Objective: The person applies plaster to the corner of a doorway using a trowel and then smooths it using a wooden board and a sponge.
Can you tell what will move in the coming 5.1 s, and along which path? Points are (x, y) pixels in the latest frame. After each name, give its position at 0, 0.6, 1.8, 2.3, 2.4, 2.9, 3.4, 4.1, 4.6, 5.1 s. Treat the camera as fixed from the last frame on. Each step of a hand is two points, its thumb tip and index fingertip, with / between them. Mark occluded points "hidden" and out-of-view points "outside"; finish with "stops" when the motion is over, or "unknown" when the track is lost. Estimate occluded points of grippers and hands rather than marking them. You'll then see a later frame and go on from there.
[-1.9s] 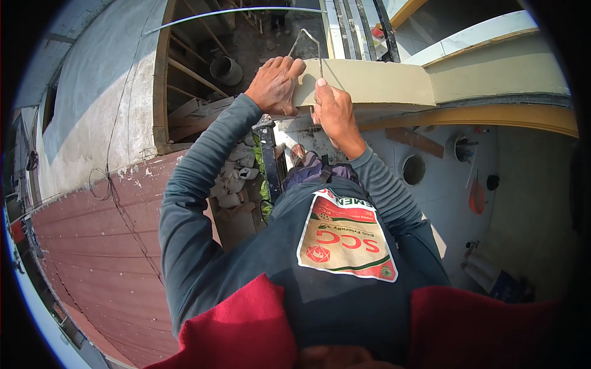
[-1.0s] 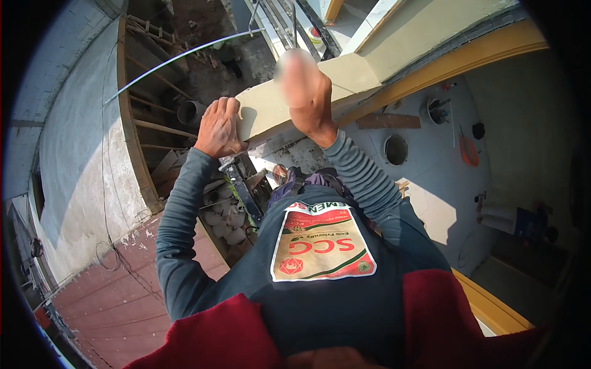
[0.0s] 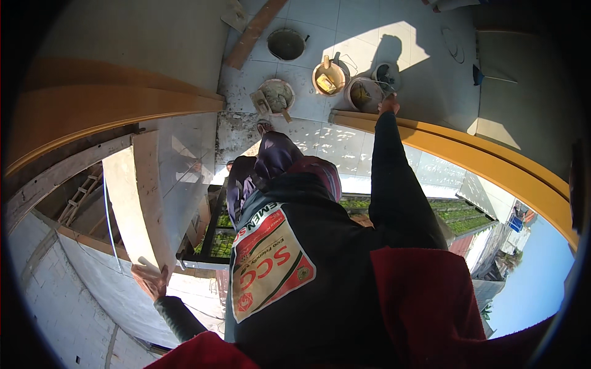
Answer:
wide wooden board with mortar-caked edge: hidden hidden (174, 204) (187, 187) (187, 184) (188, 188) (197, 175) (189, 179) (195, 173) (194, 172)
left hand: (164, 268)/(138, 264) (180, 266)/(150, 264) (167, 222)/(176, 196) (173, 190)/(188, 178) (174, 187)/(189, 179) (169, 184)/(193, 175) (175, 173)/(191, 166) (171, 174)/(191, 175) (177, 171)/(193, 173) (175, 169)/(191, 173)
right hand: (390, 90)/(383, 97) (187, 177)/(189, 167) (223, 174)/(215, 166) (224, 174)/(218, 162) (224, 175)/(217, 164) (225, 170)/(217, 163) (225, 171)/(218, 162) (226, 171)/(221, 159) (227, 167)/(218, 156) (225, 166)/(220, 154)

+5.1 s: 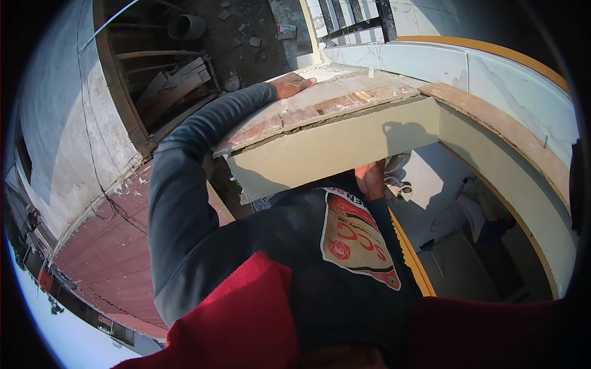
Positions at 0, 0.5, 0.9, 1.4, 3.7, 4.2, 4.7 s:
wide wooden board with mortar-caked edge: (316, 101) (305, 89) (283, 66) (229, 59) hidden hidden hidden
narrow pale wooden board: hidden hidden hidden hidden (312, 82) (327, 100) (353, 112)
left hand: (317, 81)/(305, 93) (306, 66)/(298, 82) (289, 46)/(283, 66) (237, 44)/(241, 56) unknown
right hand: (366, 150)/(366, 136) (371, 153)/(369, 135) (370, 152)/(366, 134) (367, 144)/(360, 128) (338, 81)/(339, 73) (344, 109)/(344, 109) (363, 124)/(359, 116)

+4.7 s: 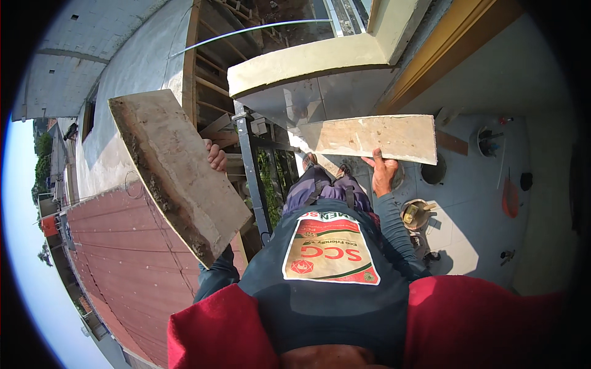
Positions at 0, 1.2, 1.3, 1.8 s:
wide wooden board with mortar-caked edge: hidden (256, 131) (254, 135) (269, 168)
narrow pale wooden board: (368, 137) (417, 185) (420, 183) (439, 214)
right hand: (376, 149)/(375, 144) (415, 193)/(420, 192) (416, 193)/(420, 192) (431, 222)/(436, 223)

